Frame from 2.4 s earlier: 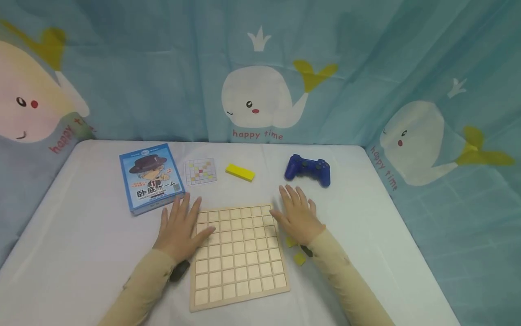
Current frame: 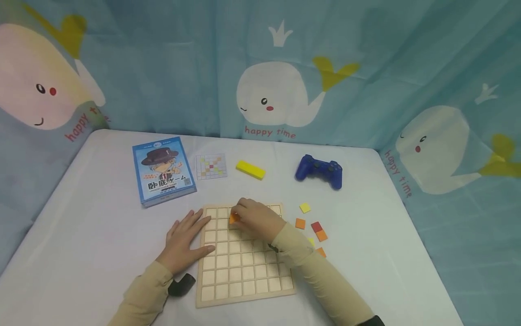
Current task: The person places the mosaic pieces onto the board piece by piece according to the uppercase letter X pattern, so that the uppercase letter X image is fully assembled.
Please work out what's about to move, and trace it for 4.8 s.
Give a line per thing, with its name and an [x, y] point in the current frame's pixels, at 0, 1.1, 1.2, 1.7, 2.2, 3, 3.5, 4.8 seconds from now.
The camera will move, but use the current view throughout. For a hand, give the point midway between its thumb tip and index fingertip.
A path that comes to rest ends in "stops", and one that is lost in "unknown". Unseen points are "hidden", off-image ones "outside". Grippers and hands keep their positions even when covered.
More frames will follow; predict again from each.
orange square tile: [233, 218] [220, 223] [220, 223] [220, 222] stops
orange square tile: [322, 235] [322, 235] [322, 235] [322, 235] [321, 235] [321, 234] [322, 231] [299, 210]
right hand: [227, 220] [213, 225] [213, 225] [214, 224] [275, 213] [316, 234] [319, 233] [295, 212]

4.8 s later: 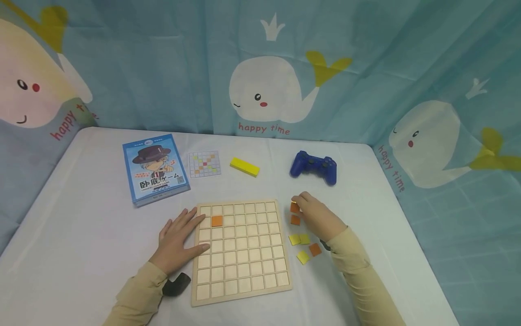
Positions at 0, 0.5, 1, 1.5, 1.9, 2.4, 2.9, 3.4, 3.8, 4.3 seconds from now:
orange square tile: [295, 207] [270, 209] [262, 217] [262, 218] [262, 218] [265, 212] stops
yellow square tile: [300, 204] [300, 204] [300, 204] [300, 204] [300, 204] [300, 204] [300, 205] [301, 205] [301, 204] [284, 202]
right hand: [290, 209] [265, 211] [256, 221] [256, 221] [263, 218] [296, 208] [296, 206] [296, 207] [297, 206] [281, 206]

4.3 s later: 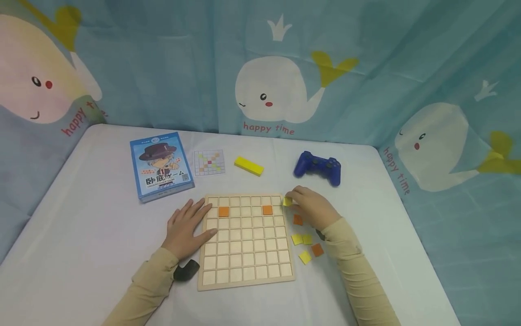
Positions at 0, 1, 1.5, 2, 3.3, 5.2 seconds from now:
yellow square tile: [287, 202] [234, 221] stops
orange square tile: [298, 220] [298, 220] [298, 220] [298, 220] [298, 219] [262, 217]
right hand: [284, 205] [232, 224] [230, 224] [231, 224] [292, 223] [257, 222]

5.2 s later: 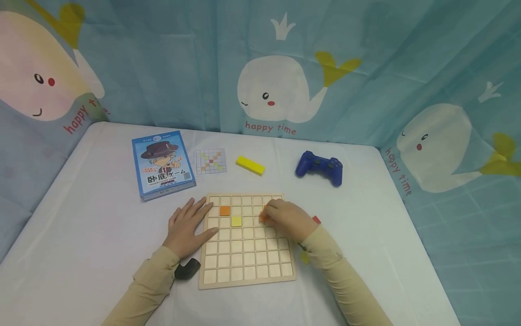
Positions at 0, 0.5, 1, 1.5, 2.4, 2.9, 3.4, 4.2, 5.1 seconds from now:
red square tile: [316, 220] [316, 220] [316, 220] [316, 220] hidden hidden [313, 221] [315, 220] [303, 216]
right hand: [258, 222] [253, 223] [253, 225] [253, 224] [274, 219] [298, 221] [302, 223] [311, 225] [299, 221]

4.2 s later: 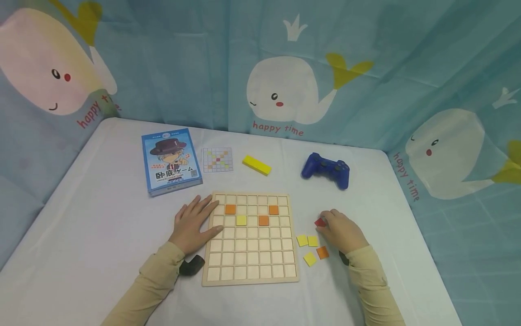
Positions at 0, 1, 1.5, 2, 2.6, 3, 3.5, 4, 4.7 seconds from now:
red square tile: [320, 222] [308, 217] [282, 219] [264, 224] [254, 230] stops
right hand: [315, 227] [303, 222] [277, 225] [261, 229] [249, 235] [248, 236] [247, 237] [251, 235] [306, 241]

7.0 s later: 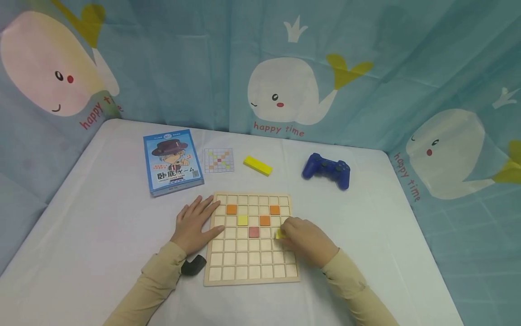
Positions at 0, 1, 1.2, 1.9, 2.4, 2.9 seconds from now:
yellow square tile: [279, 235] [245, 240] [243, 239] [240, 244] stops
right hand: [276, 239] [240, 243] [237, 243] [234, 248] stops

